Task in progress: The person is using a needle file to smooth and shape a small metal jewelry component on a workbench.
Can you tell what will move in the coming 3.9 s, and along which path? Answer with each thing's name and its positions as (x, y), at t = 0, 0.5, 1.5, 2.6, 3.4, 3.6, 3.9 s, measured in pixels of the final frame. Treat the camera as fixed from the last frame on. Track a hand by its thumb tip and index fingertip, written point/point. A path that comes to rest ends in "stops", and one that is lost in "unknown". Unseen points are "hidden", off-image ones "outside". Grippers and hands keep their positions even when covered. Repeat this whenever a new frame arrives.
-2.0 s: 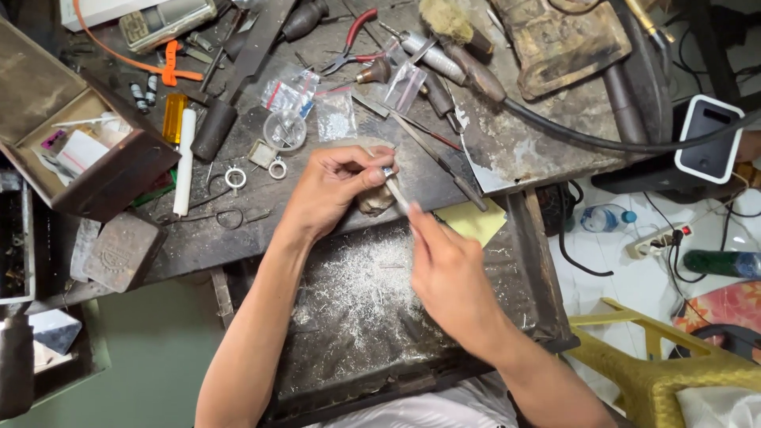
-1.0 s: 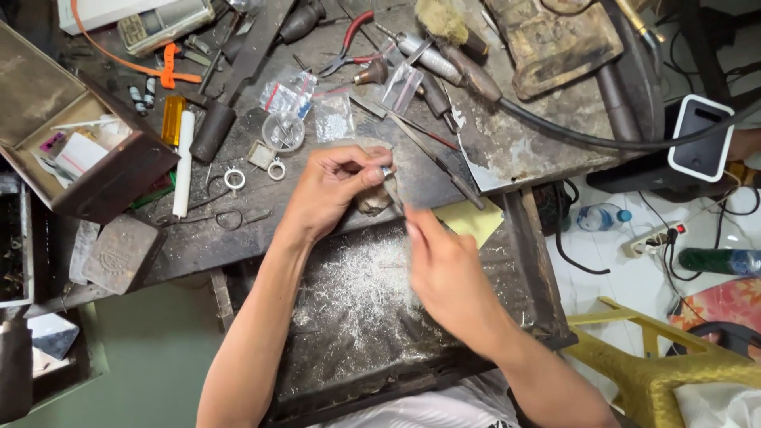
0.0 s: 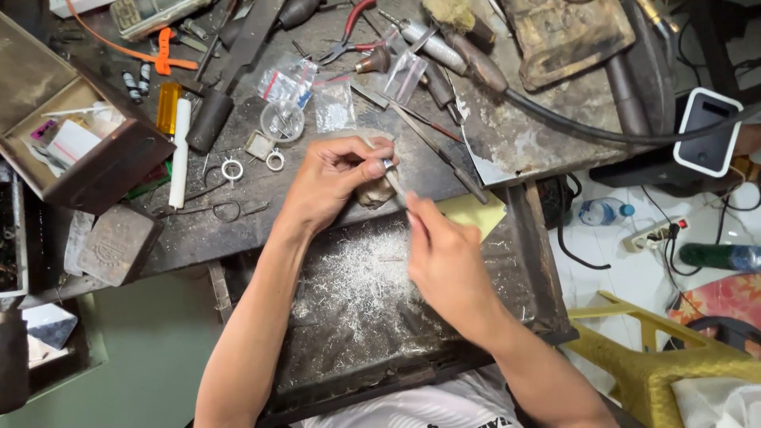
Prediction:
steel needle file: (402, 196) (397, 187) (401, 191) (411, 206) (417, 207) (388, 161) (409, 193)
right hand: (415, 220)/(400, 210) (416, 211)/(398, 194) (419, 220)/(403, 205) (433, 243)/(412, 231) (443, 246)/(430, 221) (406, 205)/(396, 183) (426, 226)/(413, 203)

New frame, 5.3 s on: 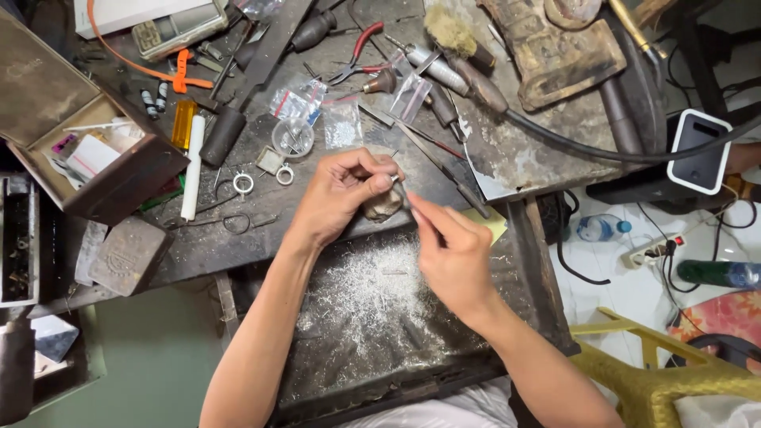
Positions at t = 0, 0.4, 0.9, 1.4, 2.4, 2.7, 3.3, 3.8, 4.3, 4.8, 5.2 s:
steel needle file: (403, 195) (436, 223) (428, 211) (426, 215) (417, 210) (420, 212) (399, 182) (401, 184) (417, 207) stops
left hand: (393, 177)/(386, 174) (392, 173)/(391, 155) (400, 187)/(377, 179) (393, 179)/(397, 166) (392, 175)/(392, 178) stops
right hand: (419, 217)/(404, 200) (470, 258)/(452, 241) (460, 238)/(441, 225) (450, 240)/(434, 223) (438, 243)/(424, 230) (444, 242)/(427, 229) (422, 215)/(405, 204) (422, 209)/(402, 198) (443, 239)/(425, 225) (440, 234)/(426, 221) (443, 239)/(430, 228)

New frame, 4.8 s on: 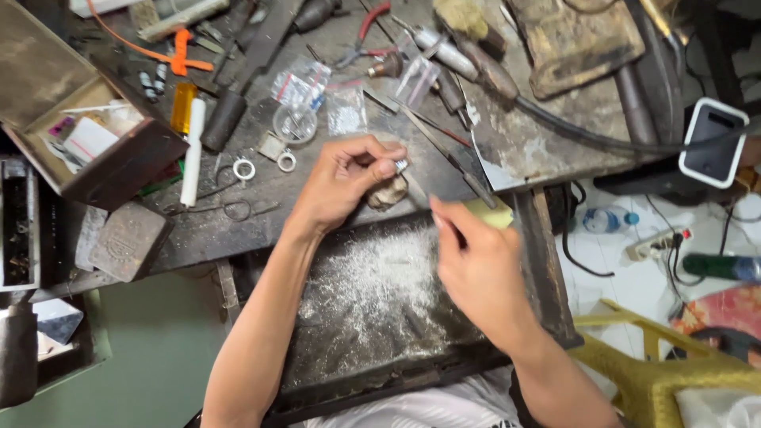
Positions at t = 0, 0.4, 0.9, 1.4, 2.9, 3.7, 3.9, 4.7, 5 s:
steel needle file: (420, 194) (422, 197) (402, 166) (397, 162) (417, 191) (412, 190) (405, 178) (396, 162) (444, 207)
left hand: (398, 162)/(394, 164) (399, 164)/(395, 165) (399, 162)/(396, 162) (398, 163)/(395, 163) (397, 164)/(394, 164) (395, 168)/(395, 159) (396, 168)/(395, 159) (394, 172)/(396, 162) (395, 172)/(394, 127)
right hand: (444, 224)/(430, 210) (447, 229)/(434, 217) (427, 199)/(411, 190) (423, 190)/(407, 179) (439, 223)/(425, 209) (434, 218)/(417, 203) (419, 204)/(401, 190) (421, 197)/(403, 186) (473, 235)/(454, 217)

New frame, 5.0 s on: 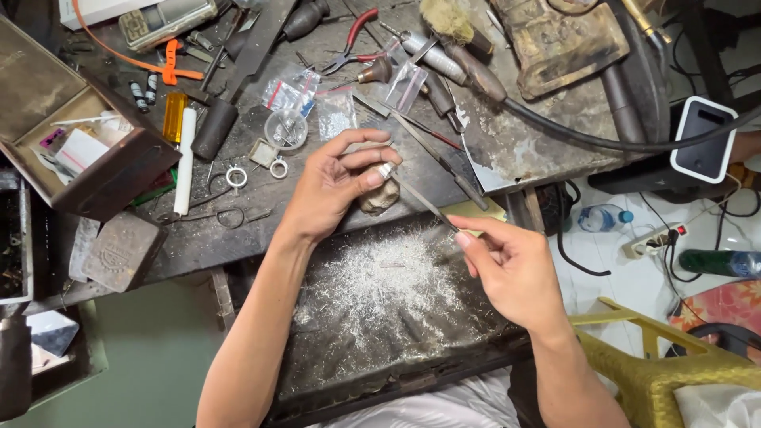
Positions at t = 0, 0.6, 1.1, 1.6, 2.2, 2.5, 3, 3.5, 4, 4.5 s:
steel needle file: (435, 210) (435, 207) (437, 207) (436, 210) (423, 198) (383, 176) (386, 182) (408, 204) (395, 181) (386, 169)
left hand: (386, 177)/(384, 132) (385, 175)/(378, 127) (389, 168)/(382, 153) (381, 175)/(366, 142) (382, 169)/(378, 127) (380, 183)/(371, 134) (382, 178)/(370, 143) (381, 176)/(373, 147) stops
right hand: (465, 238)/(446, 220) (463, 238)/(447, 216) (466, 237)/(449, 217) (465, 241)/(449, 220) (449, 219)/(431, 204) (421, 222)/(400, 205) (413, 219)/(395, 204) (438, 239)/(419, 221) (426, 208)/(410, 193) (420, 199)/(403, 183)

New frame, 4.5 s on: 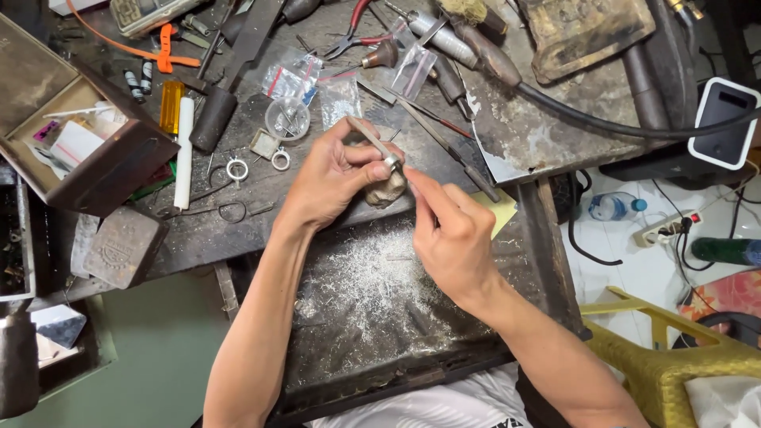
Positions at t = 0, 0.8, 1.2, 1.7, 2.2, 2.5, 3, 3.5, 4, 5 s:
steel needle file: (391, 159) (397, 157) (398, 159) (401, 173) (412, 195) (402, 178) (412, 195) (410, 174) (394, 155) (408, 189)
right hand: (428, 192)/(410, 174) (427, 192)/(409, 174) (427, 191)/(409, 173) (421, 209)/(404, 193) (429, 232)/(411, 216) (413, 213)/(395, 199) (429, 240)/(410, 223) (436, 208)/(417, 197) (422, 190)/(405, 169) (430, 225)/(414, 207)

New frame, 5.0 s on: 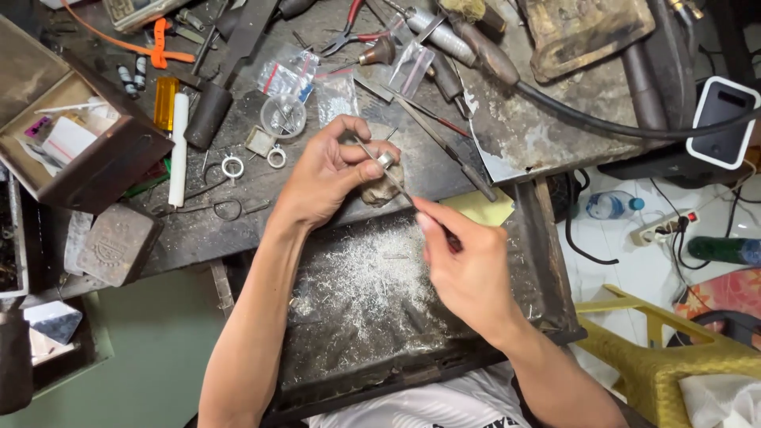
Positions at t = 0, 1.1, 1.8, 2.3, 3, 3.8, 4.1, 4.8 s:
steel needle file: (401, 189) (406, 115) (378, 102) stops
silver ring with blue stone: (385, 160) (379, 167) (370, 163) (341, 158) (364, 152) hidden hidden hidden
wide wooden bristle brush: (472, 11) (472, 11) (472, 11) (472, 11) outside (374, 162) (375, 147) (392, 139)
left hand: (381, 166)/(369, 139) (399, 175)/(389, 154) (395, 179)/(367, 124) (351, 167)/(341, 139) (373, 167)/(345, 157) (321, 147)/(342, 139) (333, 144)/(353, 125) (369, 161)/(348, 129)
right hand: (425, 224)/(410, 206) (462, 135)/(446, 125) (438, 157)/(434, 147) (422, 163)/(413, 157) outside (385, 155)/(402, 121) (394, 133)/(408, 98) (408, 127)/(415, 90)

